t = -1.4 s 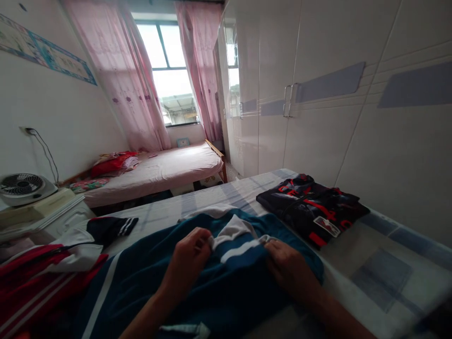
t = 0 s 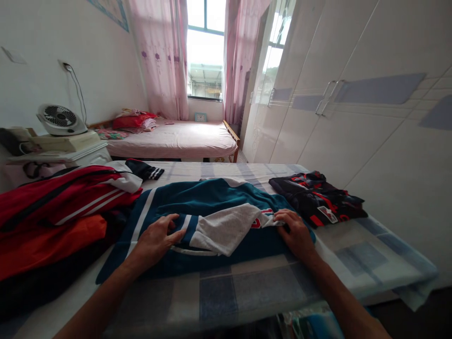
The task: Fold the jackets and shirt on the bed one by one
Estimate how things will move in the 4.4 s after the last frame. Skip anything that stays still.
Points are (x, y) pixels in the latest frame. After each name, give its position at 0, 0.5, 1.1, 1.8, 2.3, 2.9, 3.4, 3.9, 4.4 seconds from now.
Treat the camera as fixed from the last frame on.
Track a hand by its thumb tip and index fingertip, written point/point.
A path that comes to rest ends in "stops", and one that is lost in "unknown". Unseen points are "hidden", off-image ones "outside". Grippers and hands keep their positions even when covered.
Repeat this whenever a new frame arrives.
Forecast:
right hand: (278, 225)/(274, 222) (280, 224)/(277, 221) (285, 222)/(284, 222) (265, 214)/(264, 214) (265, 219)/(264, 221) (272, 219)/(269, 214) (264, 193)/(261, 191) (232, 178)/(235, 178) (245, 162)/(243, 165)

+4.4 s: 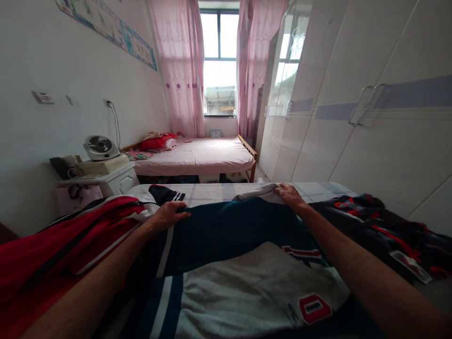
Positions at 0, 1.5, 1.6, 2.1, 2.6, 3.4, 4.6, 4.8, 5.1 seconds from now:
teal jacket with grey sleeves: (240, 264) (246, 286) (244, 288) (248, 295) (240, 286) (240, 283) (243, 283) (240, 279) (243, 286)
left hand: (191, 212)/(189, 211) (176, 244)/(177, 245) (175, 241)/(176, 243) (172, 239)/(173, 241) (167, 239)/(168, 244) (164, 275)/(166, 251) (179, 267)/(179, 244) (214, 325)/(221, 280) outside
right hand: (274, 187)/(271, 189) (257, 205)/(251, 207) (271, 201)/(265, 201) (294, 230)/(287, 223) (296, 219)/(294, 226) (301, 229)/(304, 224) (281, 228)/(282, 217) stops

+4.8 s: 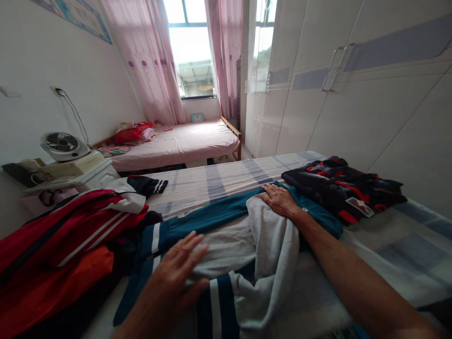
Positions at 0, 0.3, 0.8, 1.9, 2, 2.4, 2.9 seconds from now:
left hand: (202, 278)/(205, 245) (237, 319)/(244, 286) (245, 323)/(246, 325) (158, 232)/(156, 222) (163, 233)/(158, 223) (165, 245)/(163, 236) (196, 252)/(196, 231)
right hand: (262, 196)/(263, 187) (263, 195)/(263, 188) (264, 195)/(263, 188) (274, 194)/(271, 196) (272, 197)/(270, 199) (273, 190)/(270, 191) (250, 212)/(247, 200)

